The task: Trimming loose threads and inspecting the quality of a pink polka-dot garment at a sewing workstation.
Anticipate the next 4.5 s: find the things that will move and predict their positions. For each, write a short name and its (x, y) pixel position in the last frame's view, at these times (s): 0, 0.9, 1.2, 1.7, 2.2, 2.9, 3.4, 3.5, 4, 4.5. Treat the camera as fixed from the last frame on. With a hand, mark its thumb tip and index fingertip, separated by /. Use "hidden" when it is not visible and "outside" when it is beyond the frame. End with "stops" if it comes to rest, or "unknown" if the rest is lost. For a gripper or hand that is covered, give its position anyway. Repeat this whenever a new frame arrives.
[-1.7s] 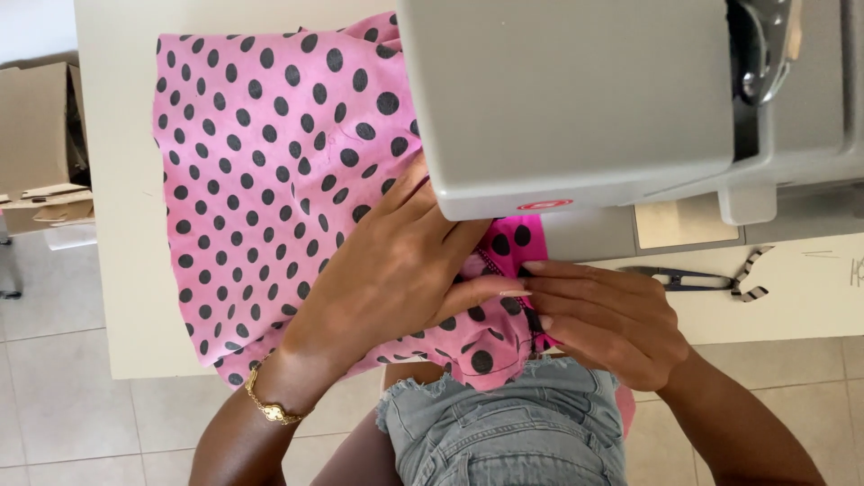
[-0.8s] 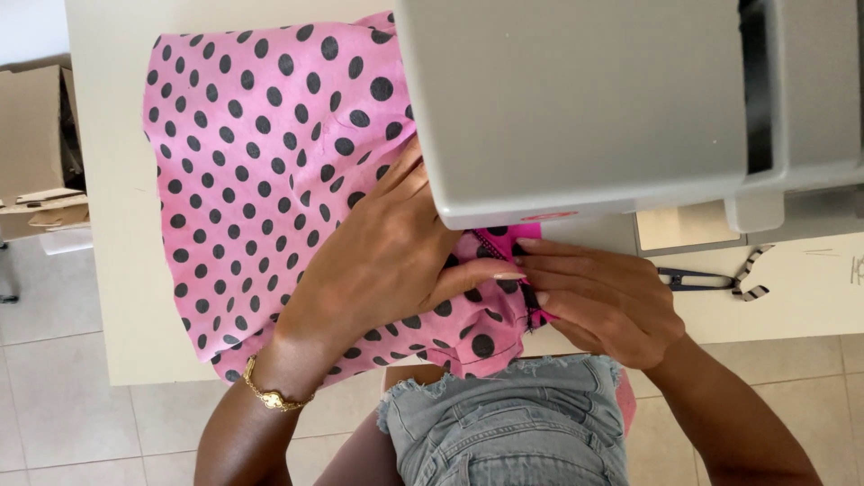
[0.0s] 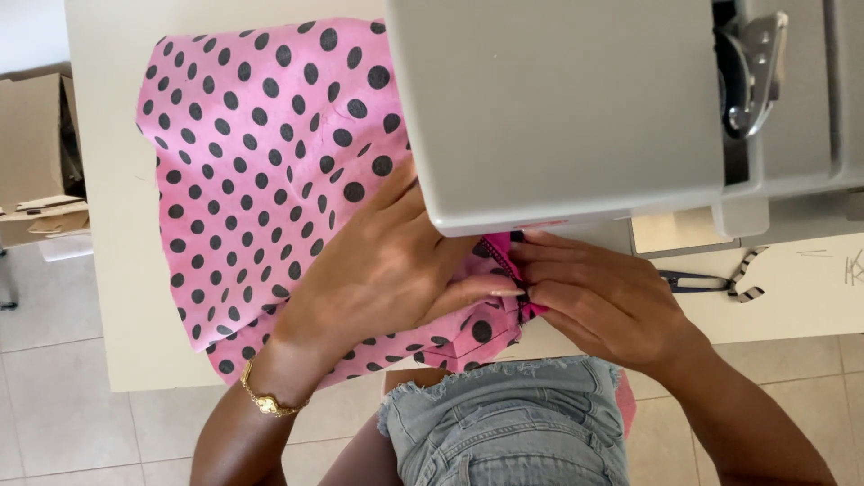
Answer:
pink polka-dot garment: (292, 182) (294, 187) (293, 188) (294, 191) (293, 190) (291, 194) (291, 197) (292, 197) (310, 222) (321, 234)
left hand: (524, 294)/(456, 250) (521, 288)/(496, 187) (518, 279)/(496, 177) (529, 304)/(481, 268) (525, 293)/(486, 222) (522, 281)/(491, 209) (530, 308)/(500, 213) (533, 302)/(510, 196) (502, 345)/(489, 286) (271, 281)/(167, 250)
right hand: (520, 303)/(525, 286) (531, 290)/(532, 278) (530, 278)/(537, 275) (540, 275)/(537, 273) (534, 267)/(536, 261) (546, 257)/(550, 242) (560, 247)/(542, 239) (554, 249)/(541, 238) (566, 238)/(554, 225) (509, 263)/(503, 240)

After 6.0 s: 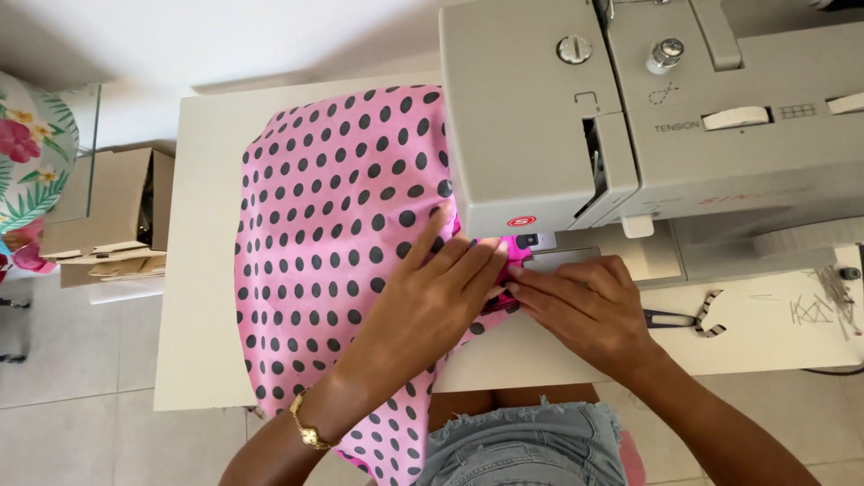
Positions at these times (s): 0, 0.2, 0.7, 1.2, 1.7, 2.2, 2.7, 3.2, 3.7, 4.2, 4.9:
pink polka-dot garment: (348, 250) (351, 241) (349, 239) (352, 234) (351, 230) (349, 226) (347, 228) (341, 234) (341, 239) (342, 243) (378, 272)
left hand: (487, 263)/(498, 250) (482, 264)/(502, 252) (480, 261)/(499, 249) (507, 274)/(500, 246) (510, 278)/(496, 250) (510, 281)/(501, 240) (505, 274)/(496, 237) (498, 264)/(496, 216) (484, 256)/(493, 210) (477, 246)/(471, 232) (488, 174)/(518, 153)
right hand: (517, 291)/(513, 286) (513, 290)/(509, 285) (529, 265)/(525, 257) (529, 256)/(528, 254) (531, 254)/(533, 247) (534, 252)/(539, 241) (533, 255)/(543, 242) (534, 264)/(577, 259) (536, 271)/(574, 261) (589, 254)/(586, 241) (732, 159)/(739, 161)

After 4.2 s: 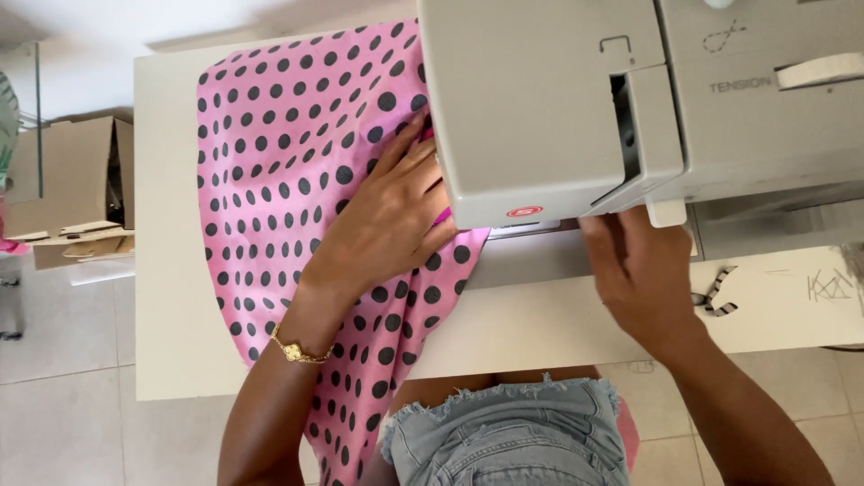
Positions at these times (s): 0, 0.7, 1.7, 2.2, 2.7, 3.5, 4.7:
pink polka-dot garment: (308, 209) (358, 241) (322, 281) (305, 286) (279, 302) (259, 392) (282, 323)
black thread snips: (701, 300) (701, 300) (701, 300) (701, 300) (701, 300) (651, 297) (522, 323)
left hand: (464, 210)/(457, 195) (478, 128)/(511, 102) (458, 143)/(457, 122) (425, 112)/(401, 121) (286, 26)/(259, 44) (92, 391)/(78, 417) (495, 344)/(478, 349)
right hand: (590, 216)/(587, 203) (752, 107)/(759, 109) (847, 236)/(855, 223) unknown

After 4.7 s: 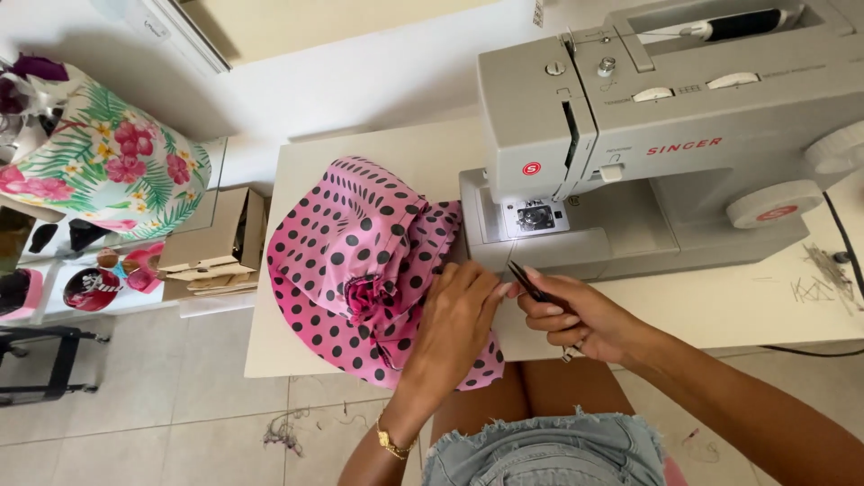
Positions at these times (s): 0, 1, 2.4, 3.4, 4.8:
pink polka-dot garment: (371, 270) (361, 302) outside outside hidden
black thread snips: (529, 286) (602, 303) stops
left hand: (508, 286)/(498, 300) (319, 261)/(391, 272) outside outside unknown
right hand: (530, 266)/(521, 298) (552, 332)/(546, 294) outside unknown

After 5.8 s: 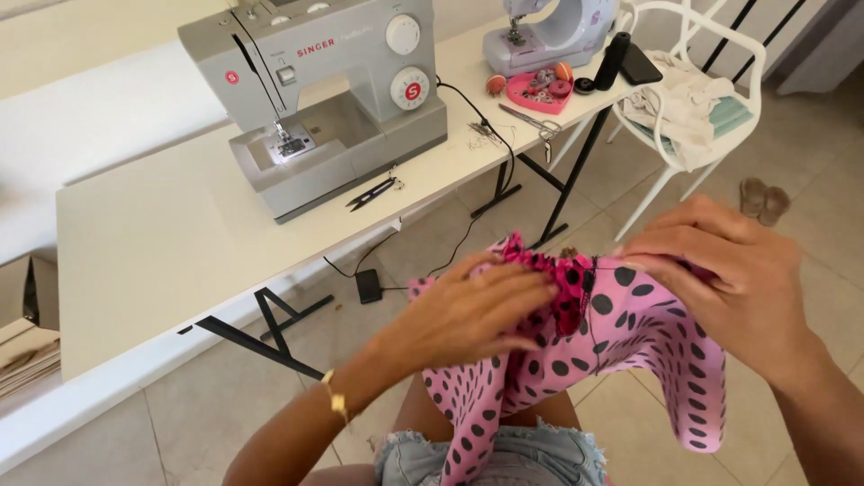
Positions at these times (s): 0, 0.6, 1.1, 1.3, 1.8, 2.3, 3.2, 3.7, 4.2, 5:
pink polka-dot garment: (567, 337) (532, 348) (554, 387) (501, 386) (497, 347) (498, 332) (496, 352) stops
left hand: (537, 352)/(556, 292) outside (509, 355)/(486, 359) (471, 319)/(471, 320) (462, 261)/(464, 260) (462, 267)/(464, 274) (467, 276)/(466, 275) (479, 270)/(478, 266) (486, 269)/(484, 264) (496, 265)/(495, 259)
right hand: (628, 265)/(621, 250) (663, 289)/(662, 297) (640, 246)/(633, 258) (555, 284)/(555, 278) (534, 270)/(531, 279) (507, 256)/(511, 253) (527, 272)/(527, 271) (502, 266)/(499, 265) (502, 265)/(501, 264) (511, 261)/(504, 251)

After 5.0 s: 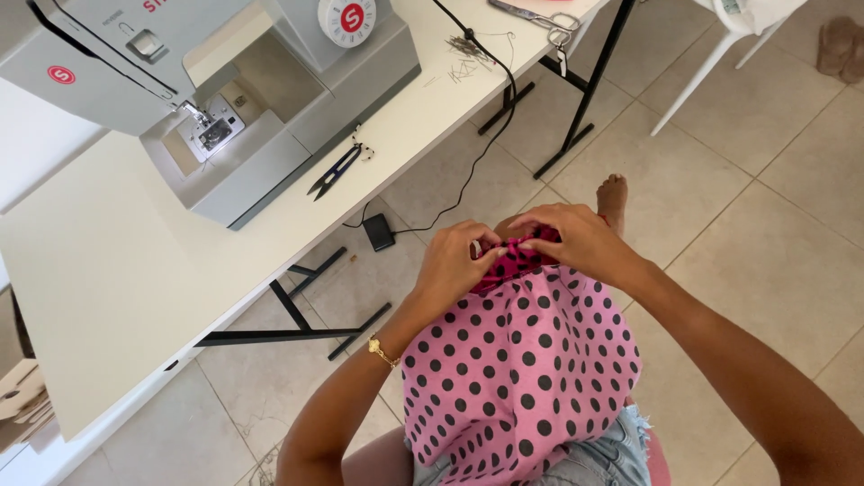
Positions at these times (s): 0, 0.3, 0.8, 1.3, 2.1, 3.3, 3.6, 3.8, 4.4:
pink polka-dot garment: (517, 360) (517, 359) (517, 360) (515, 362) (519, 366) (517, 368) (517, 359) (513, 364) (601, 348)
left hand: (502, 252)/(500, 244) (500, 256)/(499, 244) (477, 260)/(474, 257) (466, 269)/(469, 258) (488, 259)/(485, 240) (469, 267)/(469, 247) (438, 260)/(442, 275) (432, 260)/(436, 270) unknown
right hand: (521, 245)/(511, 232) (531, 239)/(527, 235) (532, 238)/(533, 235) (524, 241)/(523, 238) (503, 249)/(506, 245) (492, 251)/(494, 241) (566, 215)/(546, 233) (577, 235)/(563, 241) outside

